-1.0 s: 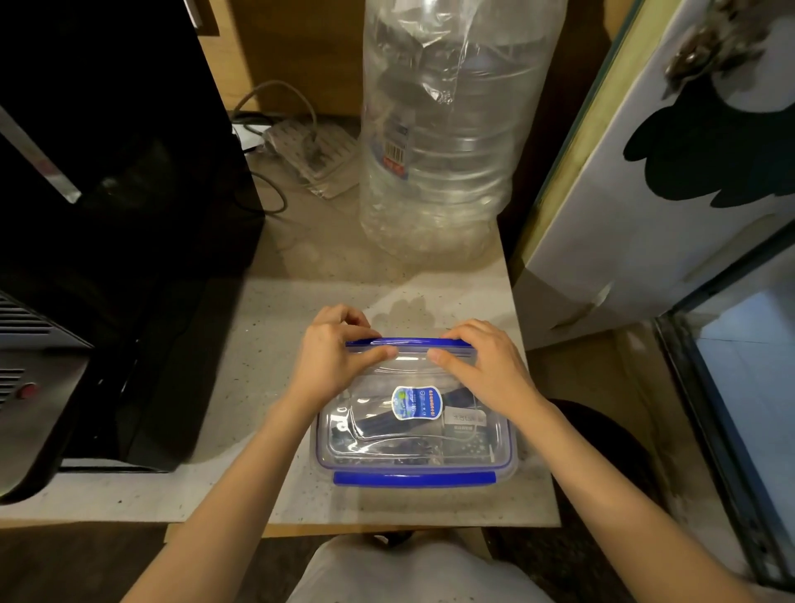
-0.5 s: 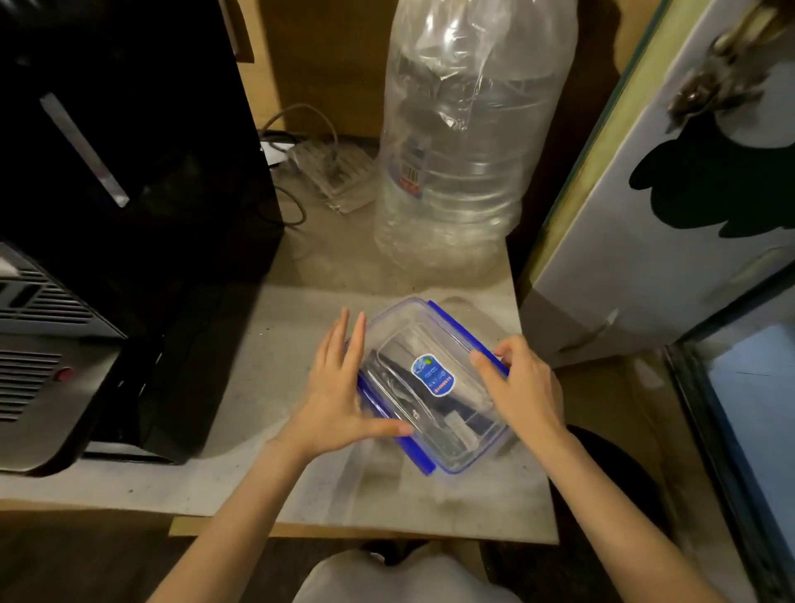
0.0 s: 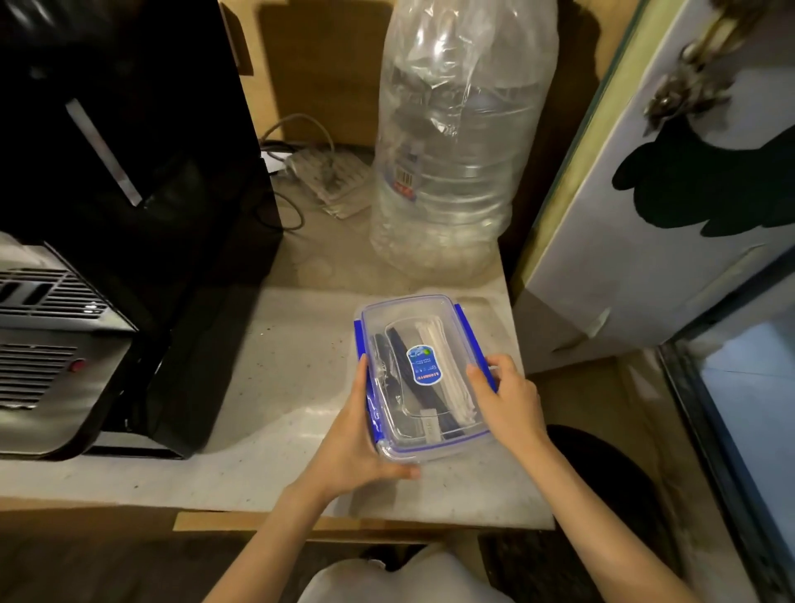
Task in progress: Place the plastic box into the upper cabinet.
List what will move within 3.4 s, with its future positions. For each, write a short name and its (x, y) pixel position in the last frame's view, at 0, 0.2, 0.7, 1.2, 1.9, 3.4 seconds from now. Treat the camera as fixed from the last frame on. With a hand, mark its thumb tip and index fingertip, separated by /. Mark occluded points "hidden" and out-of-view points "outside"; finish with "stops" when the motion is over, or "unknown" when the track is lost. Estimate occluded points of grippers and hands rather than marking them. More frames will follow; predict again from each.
clear plastic box with blue-clip lid: (420, 374) (422, 356) (489, 61) hidden hidden hidden
left hand: (422, 472)/(379, 353) (422, 447)/(369, 327) (445, 169)/(348, 11) unknown
right hand: (468, 366)/(478, 359) (471, 368)/(476, 344) (535, 172)/(598, 24) unknown

